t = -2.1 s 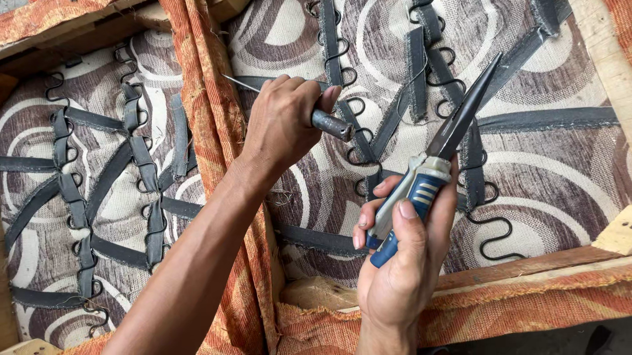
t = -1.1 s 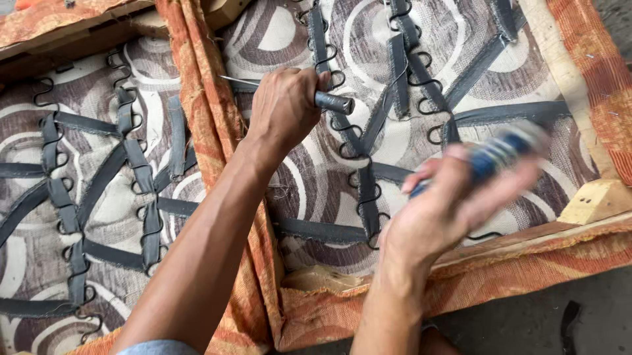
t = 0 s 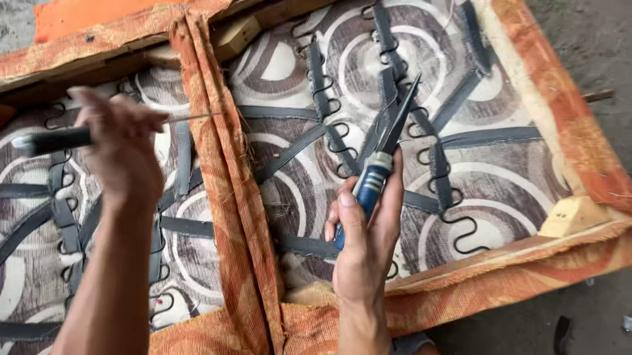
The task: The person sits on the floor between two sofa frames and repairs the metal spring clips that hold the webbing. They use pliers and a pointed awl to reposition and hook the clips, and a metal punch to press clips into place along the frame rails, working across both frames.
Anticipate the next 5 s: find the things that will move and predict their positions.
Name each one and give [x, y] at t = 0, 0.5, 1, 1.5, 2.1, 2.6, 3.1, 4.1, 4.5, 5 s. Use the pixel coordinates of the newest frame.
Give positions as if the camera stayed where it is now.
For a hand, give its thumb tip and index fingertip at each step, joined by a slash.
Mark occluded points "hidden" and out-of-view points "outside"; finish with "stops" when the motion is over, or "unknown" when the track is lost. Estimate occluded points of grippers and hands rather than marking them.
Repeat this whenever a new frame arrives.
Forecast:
needle-nose pliers with blue and grey handles: [379, 162] [398, 146] [388, 146] [382, 146] [331, 95] [318, 94] [349, 131] [382, 111] [343, 49] [242, 31]
awl with grey metal handle and thin shaft: [111, 132] [293, 117] [286, 111] [286, 109] [279, 81] [271, 83] [101, 149] [240, 51] [227, 53] [204, 42]
left hand: [93, 101]/[132, 133] [338, 107]/[312, 126] [329, 98]/[303, 120] [328, 96]/[303, 117] [313, 58]/[294, 85] [306, 62]/[292, 84] [55, 137]/[88, 147] [272, 30]/[264, 50] [263, 29]/[249, 61] [231, 30]/[229, 54]
right hand: [345, 193]/[394, 146] [369, 178]/[416, 142] [363, 178]/[406, 144] [359, 178]/[400, 145] [326, 144]/[376, 77] [319, 134]/[369, 76] [307, 171]/[371, 122] [328, 143]/[399, 86] [279, 105]/[299, 38] [257, 99]/[260, 9]

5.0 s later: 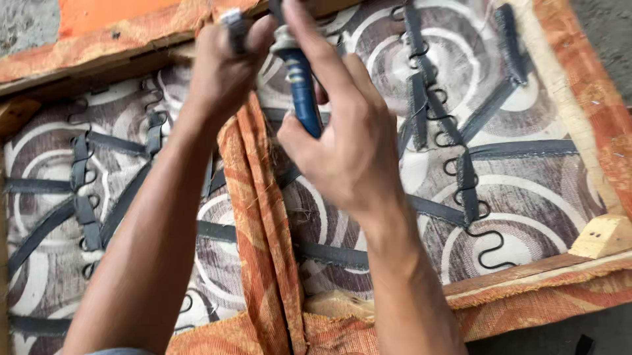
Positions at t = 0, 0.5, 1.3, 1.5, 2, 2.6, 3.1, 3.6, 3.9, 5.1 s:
needle-nose pliers with blue and grey handles: [287, 41] [434, 103] [412, 133] [414, 128] [507, 106] [457, 89] [414, 90] [385, 106] [366, 48] [390, 68]
awl with grey metal handle and thin shaft: [235, 44] [124, 107] [244, 34] [292, 67] [305, 64] [301, 63] [140, 73] [108, 4] [204, 31] [286, 46]
left hand: [263, 33]/[259, 56] [74, 82]/[112, 105] [272, 9]/[270, 42] [326, 43]/[310, 72] [340, 38]/[322, 62] [332, 40]/[318, 62] [148, 46]/[168, 69] outside/[145, 8] [243, 2]/[222, 34] [322, 24]/[299, 46]
right hand: [296, 110]/[308, 20] [381, 160]/[460, 91] [378, 179]/[431, 127] [377, 173]/[432, 119] [428, 100]/[528, 93] [384, 98]/[455, 61] [372, 134]/[427, 93] [342, 142]/[400, 106] [318, 98]/[385, 36] [349, 117]/[409, 72]

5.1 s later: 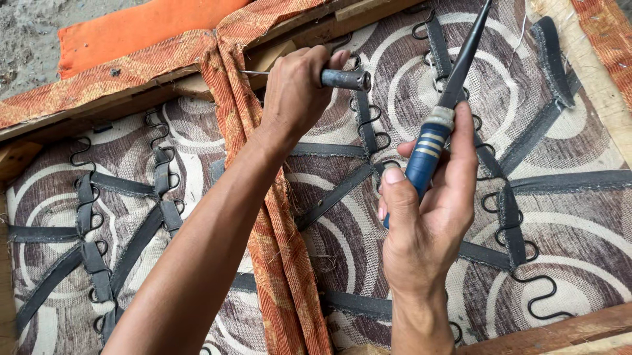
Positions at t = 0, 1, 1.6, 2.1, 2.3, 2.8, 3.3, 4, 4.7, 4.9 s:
needle-nose pliers with blue and grey handles: [440, 116] [415, 125] [393, 176] [384, 175] [377, 176] [371, 177] [371, 178] [360, 181] [275, 176] [263, 181]
awl with grey metal handle and thin shaft: [306, 77] [192, 120] [101, 124] [175, 91] [197, 115] [206, 118] [223, 117] [241, 122] [245, 117] [245, 116]
left hand: [346, 53]/[320, 76] [214, 90]/[228, 101] [84, 92]/[125, 109] [183, 60]/[206, 74] [217, 85]/[220, 88] [225, 93]/[225, 95] [248, 99]/[243, 100] [272, 124]/[258, 122] [266, 102]/[258, 100] [265, 97]/[255, 95]
right hand: [394, 175]/[461, 116] [365, 186]/[428, 130] [354, 220]/[410, 166] [348, 217]/[404, 168] [344, 217]/[395, 167] [340, 218]/[390, 168] [340, 219]/[389, 168] [331, 223]/[378, 171] [299, 179]/[250, 184] [287, 181]/[238, 188]

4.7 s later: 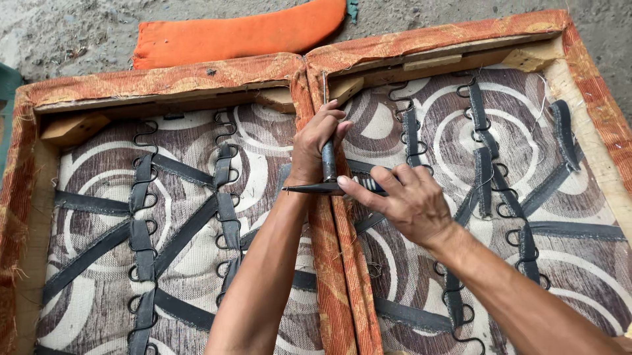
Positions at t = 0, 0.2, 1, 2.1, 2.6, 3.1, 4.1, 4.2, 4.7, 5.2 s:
needle-nose pliers with blue and grey handles: [357, 185] [350, 187] [385, 186] [345, 96] [350, 99] [346, 103] [352, 100] [350, 105] [376, 129] [357, 116]
awl with grey metal handle and thin shaft: [328, 133] [329, 132] [260, 94] [305, 155] stops
left hand: [351, 125]/[341, 122] [353, 121]/[341, 118] [265, 63]/[291, 75] [328, 156]/[333, 131] [329, 155]/[333, 133] [331, 146]/[334, 132] [330, 148]/[334, 133] [325, 154]/[333, 133] [332, 145]/[334, 135] [329, 144]/[332, 136]
right hand: [371, 191]/[343, 187] [365, 191]/[335, 189] [384, 211]/[383, 176] [354, 112]/[355, 103] [353, 86]/[332, 108] [349, 134]/[363, 95] [348, 116]/[345, 115] [345, 117]/[336, 114] [380, 156]/[374, 145] [385, 132]/[373, 107]

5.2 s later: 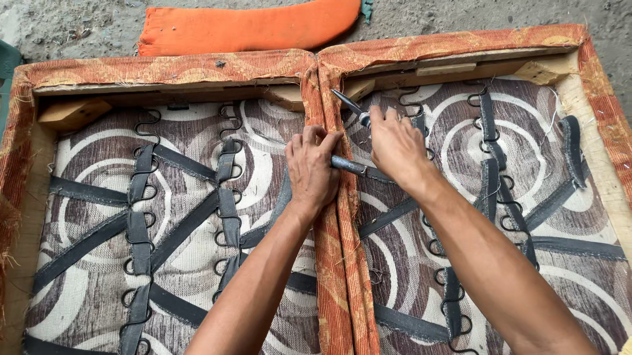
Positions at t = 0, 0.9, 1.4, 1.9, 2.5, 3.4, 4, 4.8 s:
needle-nose pliers with blue and grey handles: [364, 118] [369, 128] [355, 117] [355, 123] [366, 104] [366, 118] [365, 118] [379, 138]
right hand: [392, 137]/[381, 111] [373, 156]/[377, 152] [354, 135]/[354, 136] [349, 135]/[360, 130] [372, 113]/[367, 78] [373, 138]/[369, 124] [361, 138]/[365, 147] [400, 157]/[399, 133]

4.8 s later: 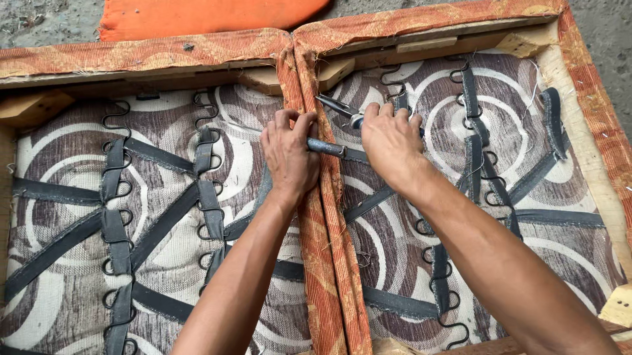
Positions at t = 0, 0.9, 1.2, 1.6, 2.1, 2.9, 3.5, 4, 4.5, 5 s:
needle-nose pliers with blue and grey handles: [360, 118] [347, 135] [357, 83] [359, 130] [346, 132] [365, 85] [344, 132] [364, 82] [367, 147] [363, 168]
right hand: [383, 136]/[381, 112] [342, 152]/[344, 156] [370, 73]/[380, 75] [373, 149]/[377, 145] [352, 148]/[357, 146] [386, 85]/[378, 78] [343, 143]/[347, 155] [383, 69]/[380, 67] [368, 170]/[374, 172] [375, 186]/[376, 176]

